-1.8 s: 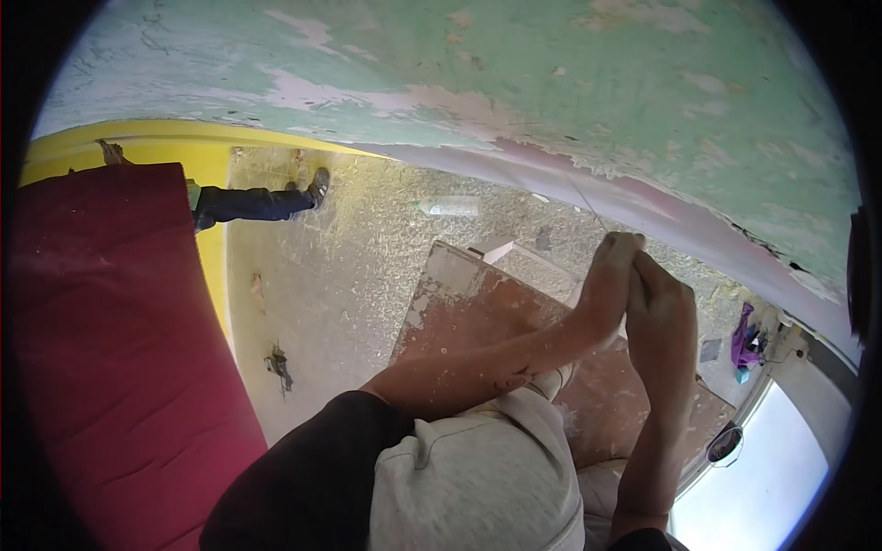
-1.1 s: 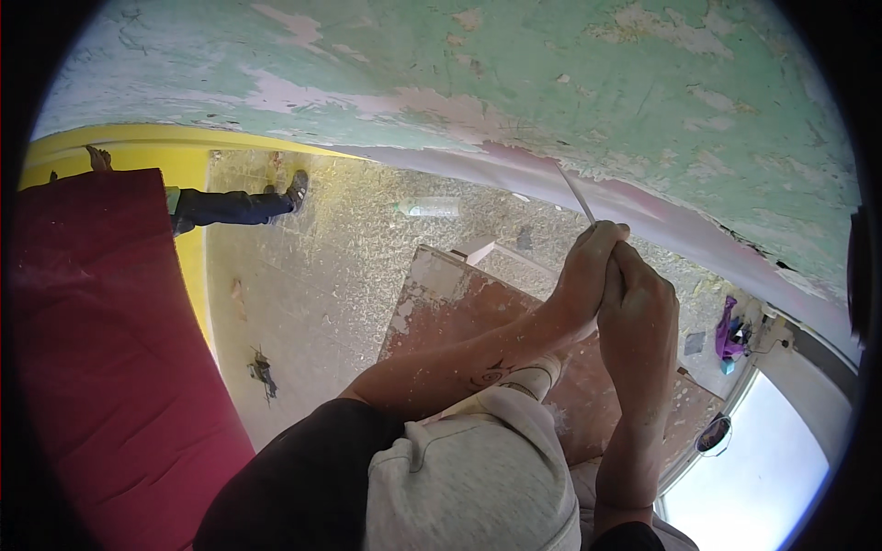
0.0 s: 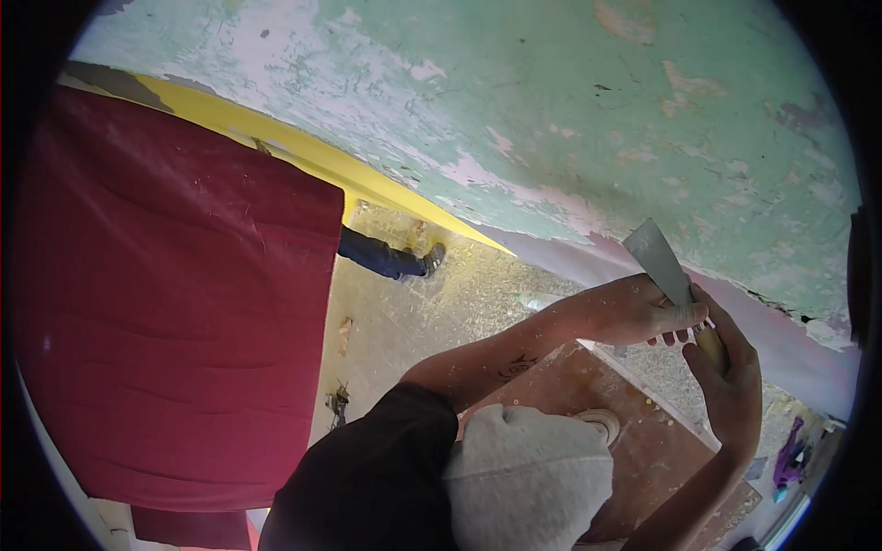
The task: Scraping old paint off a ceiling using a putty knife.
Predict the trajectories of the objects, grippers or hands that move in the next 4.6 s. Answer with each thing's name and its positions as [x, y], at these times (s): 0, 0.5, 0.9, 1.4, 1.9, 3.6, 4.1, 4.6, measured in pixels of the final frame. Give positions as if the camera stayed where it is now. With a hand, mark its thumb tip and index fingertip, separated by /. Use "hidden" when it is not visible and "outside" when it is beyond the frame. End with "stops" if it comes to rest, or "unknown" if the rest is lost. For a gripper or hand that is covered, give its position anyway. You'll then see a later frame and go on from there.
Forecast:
putty knife with wooden handle: [675, 285] [683, 297] [681, 302] [672, 299] [672, 298] [670, 299] [672, 289] [819, 297]
left hand: [704, 309]/[696, 322] [702, 320]/[700, 322] [698, 332]/[699, 325] [691, 329]/[692, 319] [690, 328]/[690, 318] [687, 333]/[686, 320] [686, 321]/[680, 310] [810, 350]/[816, 295]
right hand: [692, 356]/[698, 293] [695, 362]/[699, 304] [697, 369]/[698, 304] [690, 366]/[692, 306] [690, 368]/[690, 308] [687, 365]/[690, 307] [683, 363]/[685, 302] [792, 404]/[837, 310]

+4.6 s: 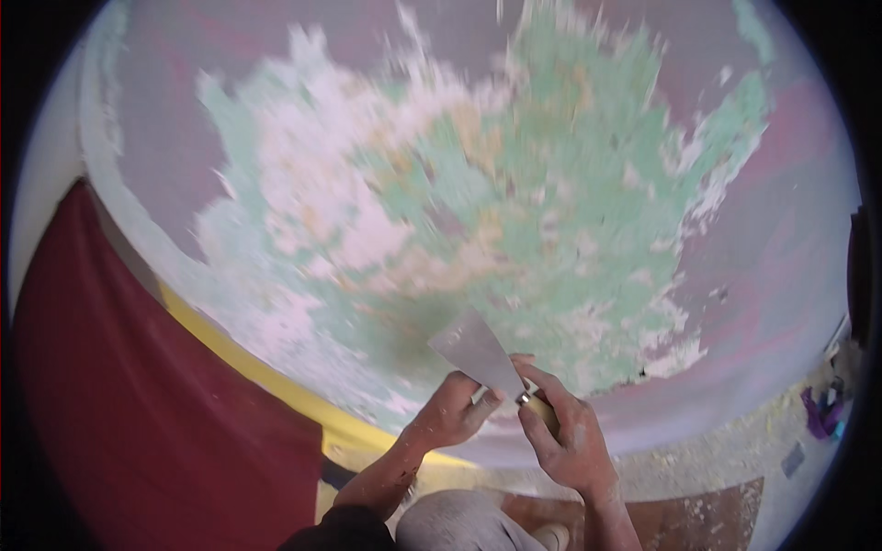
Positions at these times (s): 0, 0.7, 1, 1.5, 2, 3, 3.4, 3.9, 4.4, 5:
putty knife with wooden handle: [498, 372] [656, 226] [455, 64] hidden hidden hidden hidden hidden hidden hidden
left hand: [507, 391]/[520, 369] [488, 352]/[490, 291] [153, 44]/[172, 33] unknown
right hand: [526, 415]/[524, 366] [637, 295]/[648, 241] [423, 77]/[480, 72] unknown

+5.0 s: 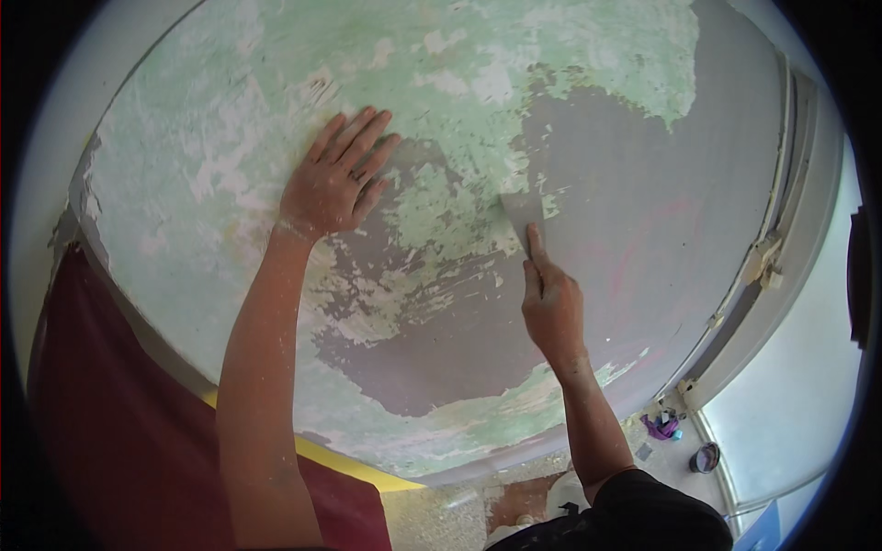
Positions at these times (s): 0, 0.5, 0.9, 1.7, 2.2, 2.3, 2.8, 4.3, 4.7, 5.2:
putty knife with wooden handle: [526, 231] [542, 174] [527, 218] [540, 196] [559, 181] [564, 218] [568, 237] [584, 239] [557, 265] [549, 263]
right hand: [529, 266]/[531, 226] [551, 208]/[546, 175] [533, 245]/[533, 210] [547, 225]/[541, 186] [567, 207]/[564, 169] [569, 247]/[573, 209] [575, 260]/[575, 233] [587, 268]/[594, 237] [564, 291]/[565, 262] [557, 291]/[559, 260]

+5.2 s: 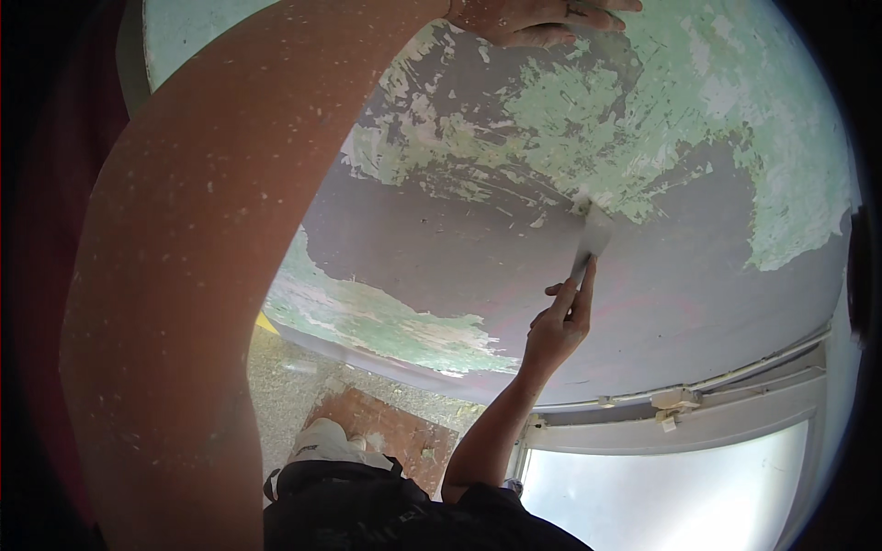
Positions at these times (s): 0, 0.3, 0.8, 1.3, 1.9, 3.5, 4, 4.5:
putty knife with wooden handle: [586, 255] [626, 230] [619, 228] [614, 225] [645, 209] [443, 348] [451, 362] [446, 322]
right hand: [572, 284]/[594, 260] [616, 255]/[631, 232] [607, 259]/[622, 233] [608, 256]/[621, 232] [631, 244]/[643, 219] [447, 366]/[452, 342] [454, 360]/[450, 351] [434, 325]/[445, 321]

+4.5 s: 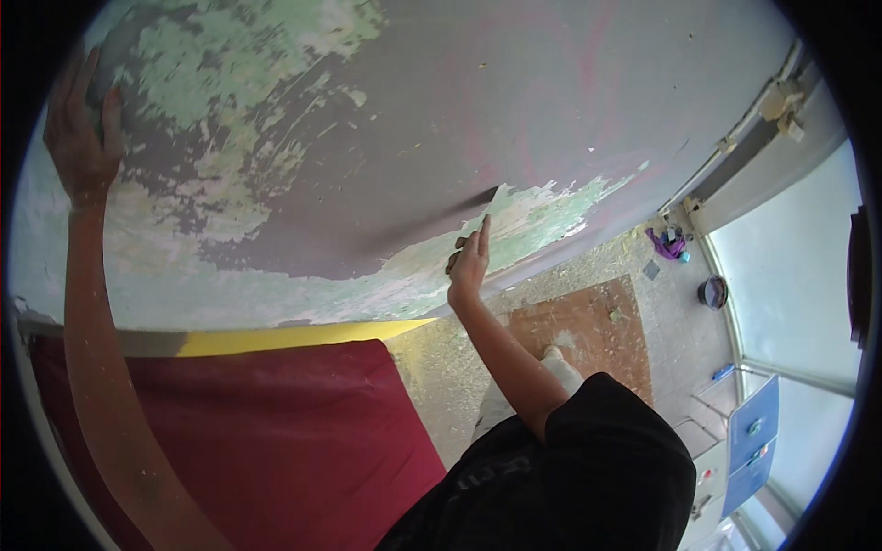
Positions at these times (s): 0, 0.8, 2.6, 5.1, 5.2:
putty knife with wooden handle: [487, 218] [520, 208] [497, 223] [523, 233] [518, 236]
right hand: [476, 232]/[487, 216] [512, 221]/[519, 206] [493, 238]/[500, 224] [535, 271]/[530, 233] [529, 269]/[523, 230]

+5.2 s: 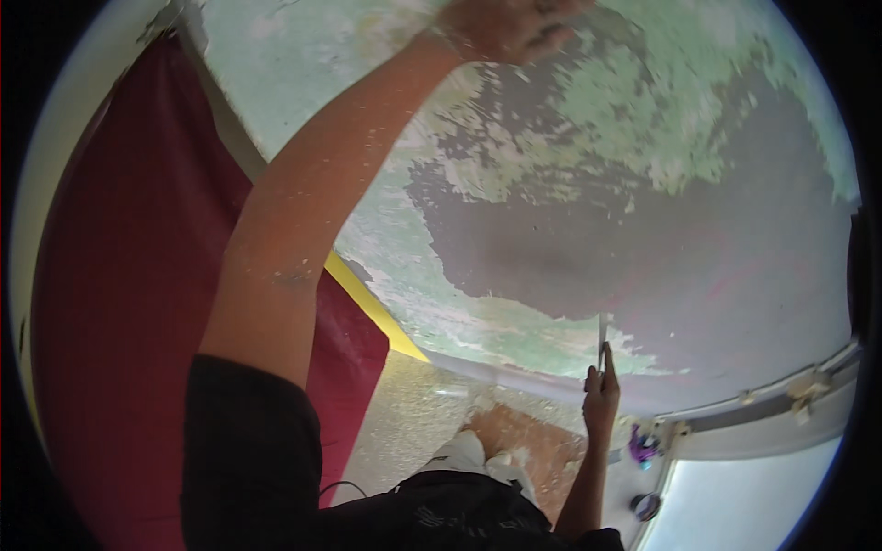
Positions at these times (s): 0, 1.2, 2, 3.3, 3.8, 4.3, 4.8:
putty knife with wooden handle: [601, 347] [513, 373] [572, 423] [533, 441] [493, 317] [491, 302] [471, 317]
left hand: [561, 30]/outside [415, 387]/[413, 382] [388, 429]/[385, 424] [356, 435]/[357, 430] [407, 364]/[410, 360] [454, 321]/[463, 323] [446, 305]/[458, 311]
right hand: [591, 374]/[606, 346] [521, 389]/[518, 373] [574, 425]/[580, 430] [535, 448]/[536, 447] [504, 334]/[499, 330] [506, 315]/[499, 312] [483, 336]/[481, 325]

